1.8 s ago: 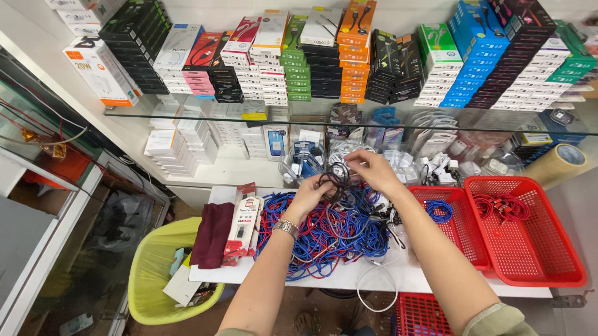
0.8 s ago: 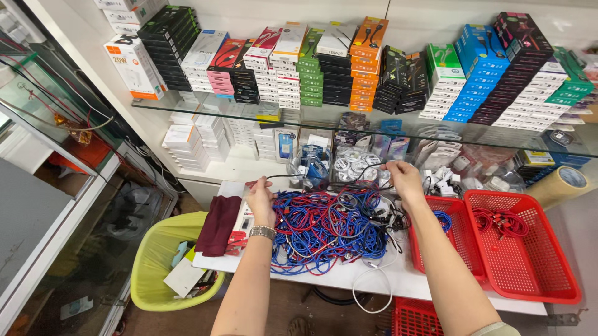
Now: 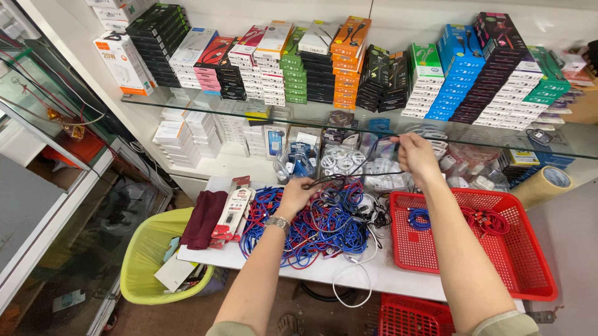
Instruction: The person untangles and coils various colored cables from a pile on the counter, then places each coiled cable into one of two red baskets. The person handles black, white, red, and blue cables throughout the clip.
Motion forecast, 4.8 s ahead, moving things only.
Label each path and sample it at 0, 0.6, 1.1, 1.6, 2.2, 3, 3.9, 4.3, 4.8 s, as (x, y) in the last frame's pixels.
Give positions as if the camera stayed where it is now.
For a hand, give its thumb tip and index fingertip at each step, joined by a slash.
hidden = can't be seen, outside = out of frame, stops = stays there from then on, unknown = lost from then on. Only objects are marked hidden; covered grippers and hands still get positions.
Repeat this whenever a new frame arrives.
black cable: (355, 172) (352, 162) (327, 168) (309, 165) (323, 181) (359, 192) (351, 135) (318, 175) (371, 154)
left hand: (318, 189)/(317, 188) (277, 158)/(291, 159) (304, 154)/(321, 156) (285, 156)/(298, 161) (316, 175)/(321, 177) (359, 206)/(358, 202) (296, 167)/(302, 172) (316, 175)/(323, 181) (298, 198)/(297, 199)
right hand: (403, 136)/(392, 140) (403, 158)/(405, 157) (332, 192)/(330, 188) (327, 165)/(320, 171) (328, 182)/(327, 171) (354, 172)/(354, 171) (413, 144)/(406, 147) (324, 172)/(318, 152) (404, 134)/(398, 139)

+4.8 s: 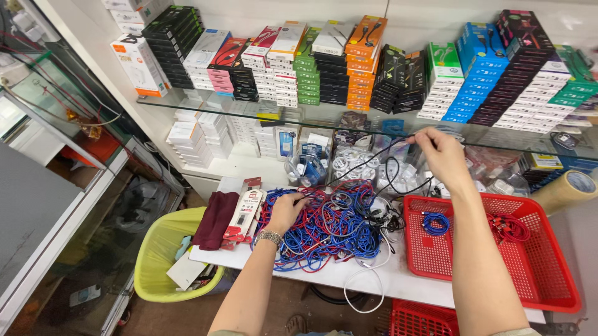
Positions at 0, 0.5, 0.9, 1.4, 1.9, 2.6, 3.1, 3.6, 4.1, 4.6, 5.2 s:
black cable: (383, 157) (401, 165) (394, 166) (352, 172) (322, 193) (330, 175) (340, 156) (332, 146) (362, 182) (338, 155) (355, 171)
left hand: (307, 199)/(306, 200) (363, 222)/(359, 214) (362, 184)/(366, 189) (308, 165)/(313, 173) (323, 180)/(326, 185) (331, 166)/(331, 160) (296, 164)/(298, 160) (307, 136)/(317, 137) (333, 182)/(322, 196) (350, 158)/(347, 160) (342, 163)/(348, 174)
right hand: (418, 137)/(412, 142) (444, 137)/(432, 142) (431, 158)/(425, 158) (384, 179)/(379, 180) (323, 211)/(319, 211) (348, 200)/(348, 211) (395, 159)/(393, 166) (384, 184)/(383, 186) (400, 180)/(396, 183) (340, 216)/(332, 217) (354, 202)/(352, 199)

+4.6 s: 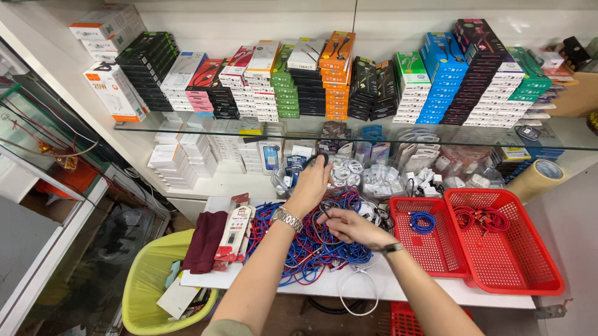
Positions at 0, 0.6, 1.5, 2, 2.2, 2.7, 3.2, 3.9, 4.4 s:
black cable: (319, 162) (336, 176) (341, 190) (342, 190) (348, 198) (372, 193) (475, 229) (473, 285) (481, 272)
left hand: (331, 164)/(329, 167) (323, 170)/(330, 180) (334, 183)/(339, 192) (336, 190)/(342, 189) (343, 190)/(346, 194) (371, 189)/(367, 182) (449, 231)/(450, 221) (462, 273)/(463, 273) (448, 216)/(455, 217)
right hand: (327, 222)/(319, 223) (340, 206)/(338, 204) (342, 194)/(337, 186) (356, 189)/(346, 186) (356, 198)/(349, 194) (381, 204)/(380, 201) (483, 242)/(481, 242) (473, 289)/(477, 285) (459, 219)/(459, 216)

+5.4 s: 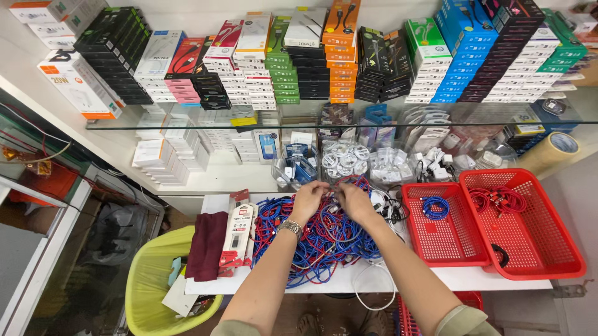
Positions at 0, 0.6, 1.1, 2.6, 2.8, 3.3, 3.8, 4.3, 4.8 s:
dark gray braided cable: (331, 194) (350, 179) (354, 164) (410, 162) (388, 152) (394, 163) (403, 176) (399, 185) (414, 191)
left hand: (320, 187)/(326, 184) (342, 179)/(347, 179) (306, 190)/(303, 192) (395, 154)/(404, 169) (385, 134)/(397, 132) (393, 150)/(400, 151) (398, 171)/(406, 174) (394, 180)/(396, 182) (410, 185)/(413, 188)
right hand: (335, 196)/(338, 191) (352, 154)/(351, 159) (414, 130)/(407, 137) (417, 157)/(408, 160) (385, 190)/(373, 193) (387, 192)/(381, 199) (415, 177)/(404, 171) (406, 188)/(399, 184) (420, 194)/(417, 189)

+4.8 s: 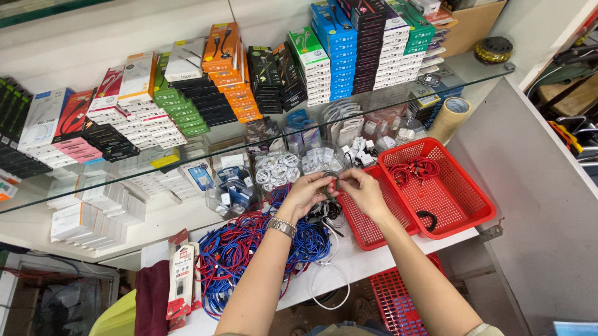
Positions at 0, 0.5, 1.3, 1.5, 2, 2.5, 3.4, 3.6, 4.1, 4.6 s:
dark gray braided cable: (330, 183) (379, 187) (437, 215) (437, 214) (442, 210) stops
light silver-gray cable: hidden hidden hidden hidden hidden (319, 193) (310, 173) (313, 195) (282, 203) (266, 204)
left hand: (328, 178)/(333, 179) (372, 184)/(375, 183) (426, 221)/(436, 219) (428, 217)/(434, 215) (380, 170)/(384, 169) (301, 183)/(306, 182) (288, 181)/(297, 184) (291, 185)/(299, 189) (210, 194)/(216, 196) (208, 221)/(210, 223)
right hand: (338, 183)/(336, 180) (389, 189)/(384, 181) (442, 216)/(438, 212) (445, 214)/(443, 209) (390, 166)/(386, 163) (329, 186)/(328, 186) (318, 164)/(322, 152) (326, 205)/(330, 203) (339, 176)/(337, 184) (322, 187)/(326, 182)

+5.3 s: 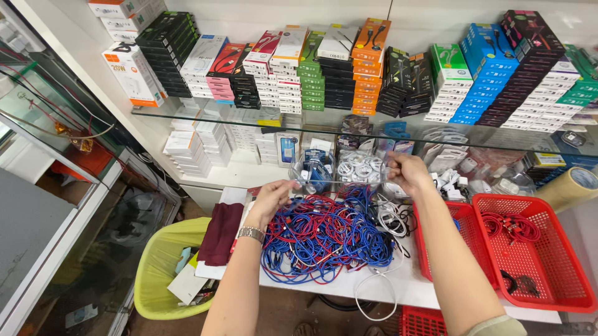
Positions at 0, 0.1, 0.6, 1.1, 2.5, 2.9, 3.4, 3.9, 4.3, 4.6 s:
light silver-gray cable: (341, 183) (334, 194) (333, 178) (332, 187) (333, 170) (342, 193) (325, 185) (328, 171) (333, 179) (344, 186)
left hand: (298, 182)/(304, 187) (291, 172)/(299, 177) (317, 181)/(322, 190) (322, 182)/(335, 183) (325, 158)/(334, 153) (329, 200)/(322, 209) (338, 187)/(330, 197) (339, 169)/(342, 171) (340, 181)/(338, 178) (349, 188)/(340, 189)
right hand: (389, 156)/(380, 156) (377, 170)/(371, 171) (360, 183)/(356, 175) (333, 196)/(331, 200) (338, 192)/(335, 198) (363, 188)/(360, 187) (348, 204)/(344, 202) (339, 202)/(335, 199) (351, 191)/(346, 188) (346, 200)/(344, 194)

